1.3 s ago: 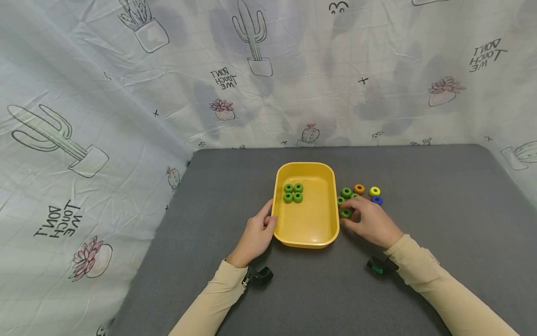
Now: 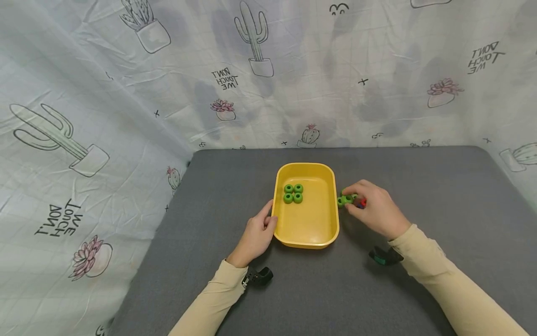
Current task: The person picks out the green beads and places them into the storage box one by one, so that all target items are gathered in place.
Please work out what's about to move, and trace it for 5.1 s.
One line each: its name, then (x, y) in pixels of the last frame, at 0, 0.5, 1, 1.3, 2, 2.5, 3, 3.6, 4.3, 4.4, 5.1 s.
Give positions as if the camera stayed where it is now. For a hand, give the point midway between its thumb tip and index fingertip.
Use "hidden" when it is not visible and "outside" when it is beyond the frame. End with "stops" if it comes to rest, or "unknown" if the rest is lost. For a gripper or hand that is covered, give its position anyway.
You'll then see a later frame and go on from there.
green ring bead: (347, 199) (326, 193) (307, 189) (298, 191) (288, 200) (287, 203) stops
right hand: (343, 202) (322, 197) (303, 193) (295, 195) (283, 206) (282, 207) (284, 206) (301, 189) (335, 183) (338, 185) (338, 201)

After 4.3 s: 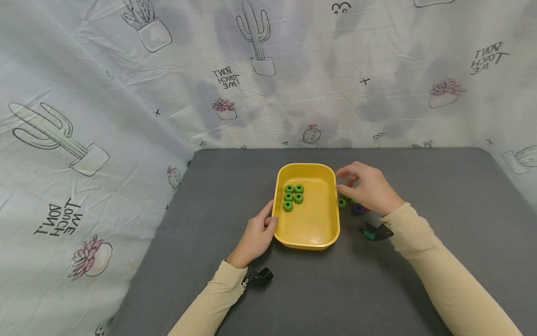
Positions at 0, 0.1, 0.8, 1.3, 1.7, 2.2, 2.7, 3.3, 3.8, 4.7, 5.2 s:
green ring bead: (341, 203) (341, 203) (341, 203) (342, 200) (344, 201) (348, 194) (345, 190) (326, 188) (309, 190) (297, 199) (298, 201)
right hand: (336, 184) (339, 186) (339, 201) (336, 203) (337, 204) (345, 196) (342, 191) (322, 191) (304, 193) (292, 203) (292, 207)

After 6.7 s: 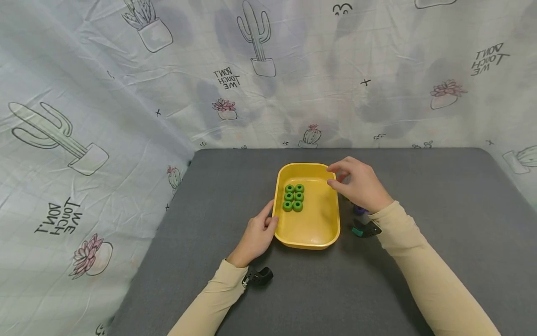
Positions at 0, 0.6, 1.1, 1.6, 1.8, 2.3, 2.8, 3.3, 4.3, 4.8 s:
green ring bead: (347, 194) (347, 194) (347, 194) (347, 194) (348, 194) (347, 195) (351, 181) (342, 181) (305, 193) (293, 200)
right hand: (327, 178) (348, 181) (343, 190) (340, 194) (340, 196) (341, 197) (346, 182) (339, 182) (299, 197) (288, 206)

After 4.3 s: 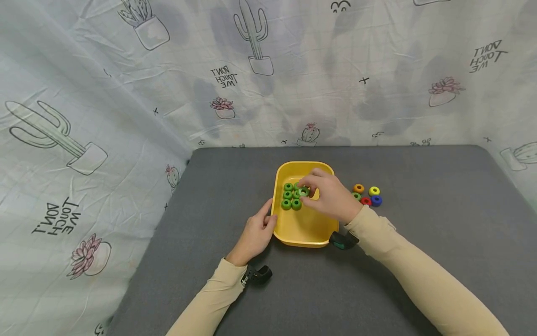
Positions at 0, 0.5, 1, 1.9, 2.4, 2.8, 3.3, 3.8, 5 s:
green ring bead: (304, 191) (292, 199) (285, 209) stops
right hand: (297, 196) (286, 205) (280, 214) (290, 200) (307, 190) (329, 184) (347, 190) (351, 195) (345, 201)

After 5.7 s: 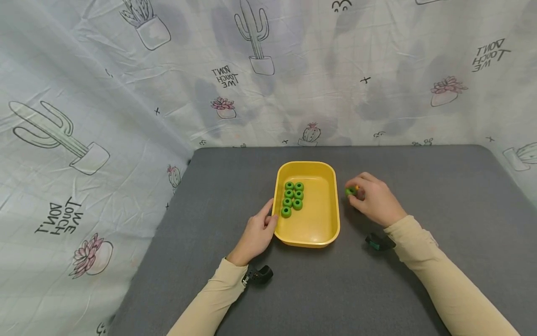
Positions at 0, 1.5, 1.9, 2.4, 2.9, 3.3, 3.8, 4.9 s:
green ring bead: (351, 191) (300, 196) (298, 204) (295, 209) stops
right hand: (346, 194) (296, 200) (292, 209) (292, 215) (292, 212) (296, 208) (295, 204) (337, 168)

